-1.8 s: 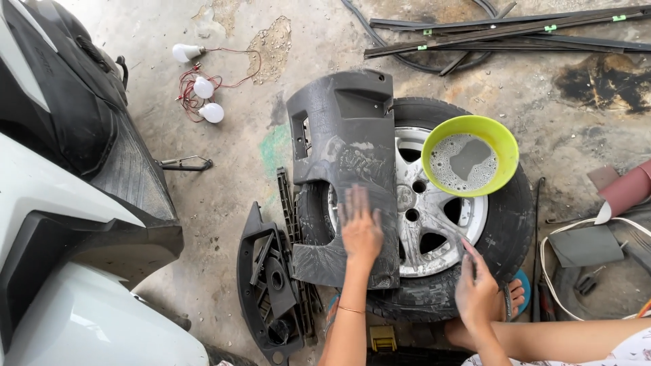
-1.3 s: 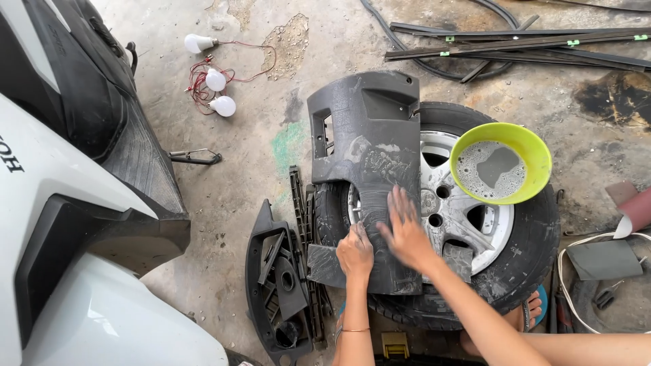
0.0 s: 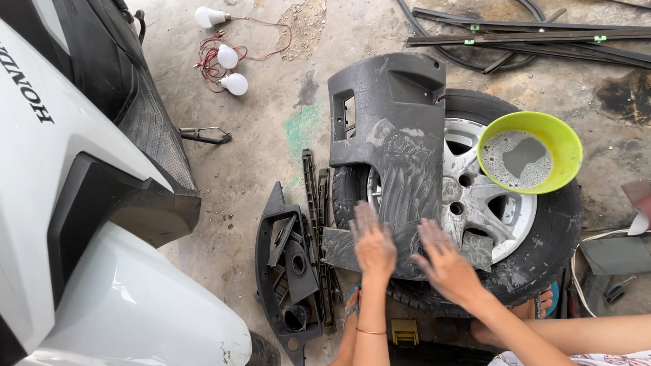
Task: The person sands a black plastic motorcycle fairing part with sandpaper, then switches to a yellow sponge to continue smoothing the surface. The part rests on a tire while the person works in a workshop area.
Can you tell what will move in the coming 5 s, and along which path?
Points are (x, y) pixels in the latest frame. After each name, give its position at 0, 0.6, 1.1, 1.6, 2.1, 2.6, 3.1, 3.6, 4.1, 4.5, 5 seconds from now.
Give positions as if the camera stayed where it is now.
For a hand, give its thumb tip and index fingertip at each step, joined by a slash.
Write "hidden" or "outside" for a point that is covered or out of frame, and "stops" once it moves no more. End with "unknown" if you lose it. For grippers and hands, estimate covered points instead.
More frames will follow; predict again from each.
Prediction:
small grey sandpaper piece: (476, 250) (531, 155) (418, 231) (402, 232) (409, 183) (408, 199) hidden hidden hidden (408, 165) (388, 181)
left hand: (384, 222)/(364, 205) (403, 222)/(379, 202) (375, 212)/(373, 222) (375, 212)/(375, 226) (374, 212)/(374, 230) (371, 211)/(374, 231) (411, 157)/(395, 132) (404, 138)/(392, 115) (389, 220)/(368, 213) (369, 218)/(369, 226) (359, 223)/(363, 226)
right hand: (414, 258)/(420, 224) (522, 175)/(516, 154) (422, 241)/(414, 214) (406, 244)/(390, 224) (403, 203)/(398, 191) (410, 214)/(407, 189) (408, 253)/(404, 232) (408, 253)/(403, 232) (416, 265)/(406, 244) (400, 194)/(386, 181) (401, 210)/(377, 197)

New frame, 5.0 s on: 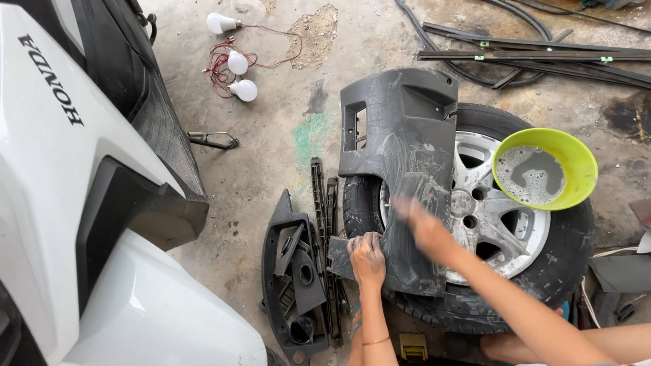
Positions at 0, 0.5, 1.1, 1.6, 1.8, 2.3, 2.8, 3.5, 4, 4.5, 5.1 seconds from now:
black plastic fairing panel: (401, 177) (401, 177) (401, 177) (401, 177) (401, 177) (404, 179) (434, 183) (426, 185) stops
small grey sandpaper piece: (409, 193) (403, 256) (397, 183) (413, 170) (411, 264) (461, 228) (521, 254) stops
yellow and grey sanding pad: (623, 272) (623, 272) (623, 272) (623, 272) (623, 272) (623, 272) (623, 272) (641, 259) (537, 167) (519, 171) (583, 132)
left hand: (375, 235)/(378, 238) (367, 235)/(361, 222) (365, 238)/(354, 221) (365, 243)/(364, 225) (370, 238)/(376, 228) (416, 220)/(394, 235) (458, 231)/(427, 243) (471, 222)/(452, 206) (509, 220)/(525, 206) (512, 215)/(520, 206) (507, 203)/(513, 194)
right hand: (420, 223)/(396, 210) (419, 259)/(392, 241) (388, 193)/(389, 191) (406, 189)/(404, 182) (414, 271)/(400, 267) (460, 236)/(457, 230) (566, 261)/(532, 234) (626, 270)/outside (543, 176)/(544, 157) (508, 190)/(510, 179) (602, 132)/(591, 122)

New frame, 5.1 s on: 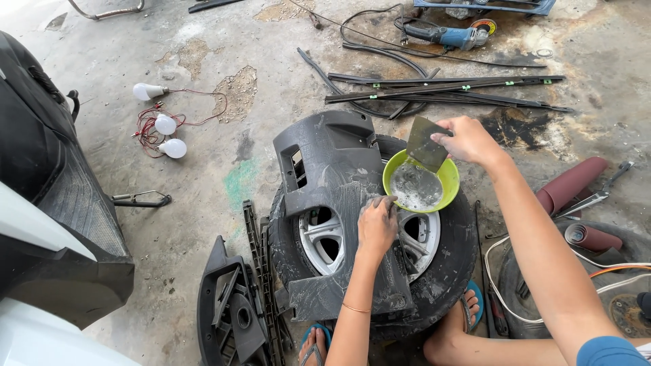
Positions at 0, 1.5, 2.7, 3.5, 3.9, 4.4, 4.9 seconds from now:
yellow and grey sanding pad: (428, 143) (366, 264) (359, 205) (365, 273) (353, 236) (355, 203) (355, 280)
left hand: (393, 209)/(396, 200) (342, 255)/(342, 271) (342, 258)/(342, 275) (337, 258)/(338, 281) (338, 258)/(339, 278) (339, 258)/(339, 276) (327, 258)/(330, 281)
right hand: (434, 142)/(429, 135) (355, 281)/(348, 255) (342, 216)/(338, 199) (372, 287)/(348, 262) (352, 249)/(338, 230) (349, 218)/(340, 201) (352, 297)/(343, 272)

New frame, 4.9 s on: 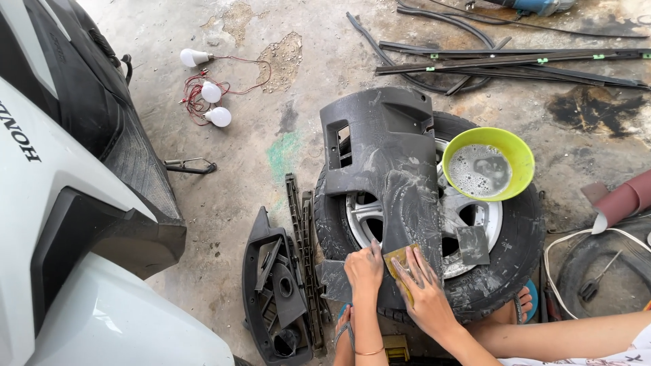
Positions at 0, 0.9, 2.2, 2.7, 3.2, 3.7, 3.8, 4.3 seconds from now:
yellow and grey sanding pad: (405, 266) (424, 186) (431, 237) (422, 231) (408, 252) (399, 257) (397, 223) (388, 232)
left hand: (374, 241)/(375, 263) (379, 233)/(381, 251) (396, 213)/(384, 226) (392, 218)/(388, 225) (380, 242)/(381, 252) (356, 251)/(363, 252) (358, 249)/(363, 251) (350, 252)/(354, 249)
right hand: (403, 284)/(396, 258) (421, 207)/(418, 188) (433, 254)/(429, 229) (424, 254)/(417, 230) (413, 268)/(398, 248) (404, 269)/(387, 254) (400, 236)/(387, 220) (395, 244)/(380, 232)

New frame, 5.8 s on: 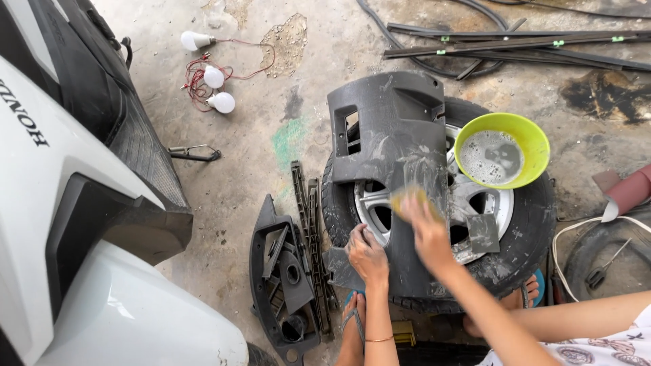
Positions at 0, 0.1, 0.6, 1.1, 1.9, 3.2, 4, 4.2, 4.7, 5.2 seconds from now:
yellow and grey sanding pad: (413, 205) (424, 247) (431, 223) (438, 201) (438, 259) (409, 251) (415, 183) (412, 239) (407, 235) (403, 243)
left hand: (366, 230)/(368, 224) (377, 226)/(376, 206) (408, 205)/(400, 181) (410, 198)/(403, 174) (408, 203)/(402, 183) (389, 231)/(386, 246) (389, 231)/(388, 248) (388, 233)/(389, 245) (386, 242)/(389, 244) (380, 244)/(389, 237)
right hand: (419, 218)/(407, 196) (429, 261)/(415, 239) (439, 242)/(430, 216) (441, 220)/(434, 201) (445, 278)/(440, 260) (423, 264)/(408, 247) (402, 194)/(417, 212) (408, 242)/(422, 257) (401, 239)/(412, 255) (399, 242)/(408, 259)

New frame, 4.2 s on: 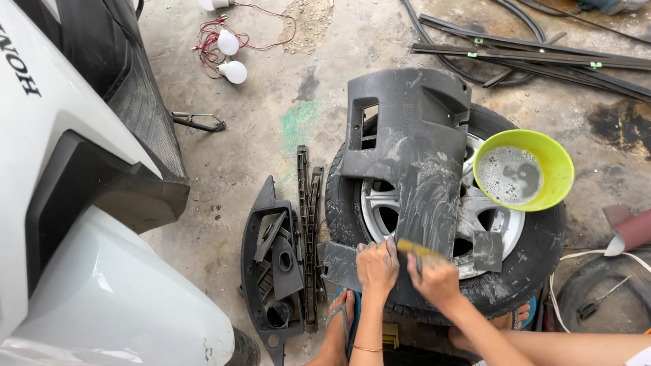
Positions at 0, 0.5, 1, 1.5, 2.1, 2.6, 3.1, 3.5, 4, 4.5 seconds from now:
yellow and grey sanding pad: (415, 250) (410, 245) (404, 253) (419, 241) (436, 225) (441, 220) (446, 221) (435, 266) (413, 266) (400, 262)
left hand: (390, 241)/(389, 252) (387, 249)/(389, 252) (382, 252)/(391, 245) (386, 248)/(386, 248) (406, 203)/(399, 214) (404, 203)/(401, 217) (405, 202)/(403, 216) (401, 201)/(403, 211) (385, 232)/(376, 248) (354, 231)/(358, 249)
right hand: (410, 253)/(422, 270) (403, 249)/(412, 266) (401, 251)/(407, 270) (408, 238)/(411, 255) (425, 222)/(427, 242) (428, 221)/(430, 241) (433, 217)/(434, 238) (425, 262)/(431, 282) (398, 269)/(408, 283) (388, 261)/(395, 271)

